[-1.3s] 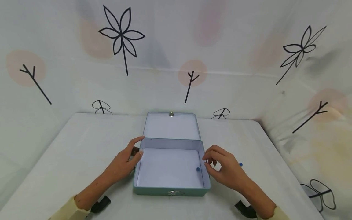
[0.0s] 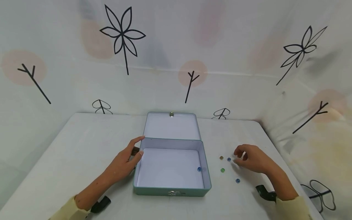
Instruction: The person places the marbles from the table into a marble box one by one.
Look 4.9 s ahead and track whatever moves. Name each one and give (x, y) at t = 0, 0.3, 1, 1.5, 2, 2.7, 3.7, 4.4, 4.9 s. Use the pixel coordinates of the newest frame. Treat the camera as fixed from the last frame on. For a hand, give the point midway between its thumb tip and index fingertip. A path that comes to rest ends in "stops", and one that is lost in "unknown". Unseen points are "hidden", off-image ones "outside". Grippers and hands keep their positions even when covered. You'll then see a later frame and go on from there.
dark blue glass marble: hidden hidden hidden (217, 155) (200, 170) (194, 180) stops
right hand: (240, 160) (243, 165) (238, 157) (222, 158) (206, 172) (206, 177) (228, 175) (233, 182) (240, 181)

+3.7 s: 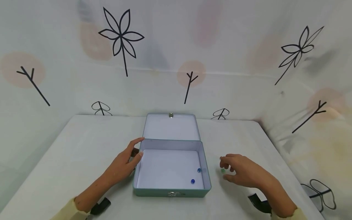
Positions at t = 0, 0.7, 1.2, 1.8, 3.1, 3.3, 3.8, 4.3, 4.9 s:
right hand: (228, 175) (233, 182) (239, 182) (240, 180) (232, 181) (230, 180) (224, 176) (218, 172) (219, 163)

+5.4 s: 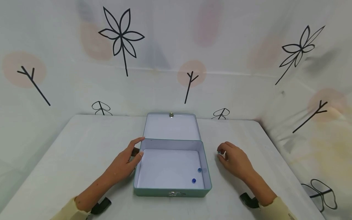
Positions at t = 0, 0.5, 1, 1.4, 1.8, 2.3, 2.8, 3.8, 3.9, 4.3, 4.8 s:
blue glass marble: (219, 153) (224, 150) (222, 149) (212, 151) (203, 161) (193, 182) stops
blue glass marble: (228, 159) (228, 159) (228, 159) (228, 159) (228, 159) (228, 159) (228, 159) (226, 158) (224, 157) (219, 155) (208, 163)
right hand: (224, 155) (228, 152) (227, 150) (217, 154) (209, 162) (221, 154) (227, 157) (231, 159) (230, 157) (224, 158) (213, 166)

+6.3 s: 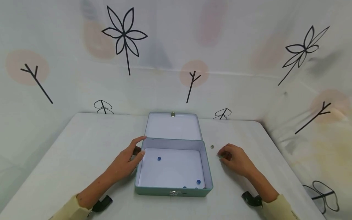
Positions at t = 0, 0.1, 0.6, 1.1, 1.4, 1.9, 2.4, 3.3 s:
green glass marble: (221, 157) (221, 157) (220, 153) (213, 157) (167, 178) stops
right hand: (225, 158) (226, 159) (224, 155) (218, 160) (214, 167) (220, 155) (219, 146) (219, 155)

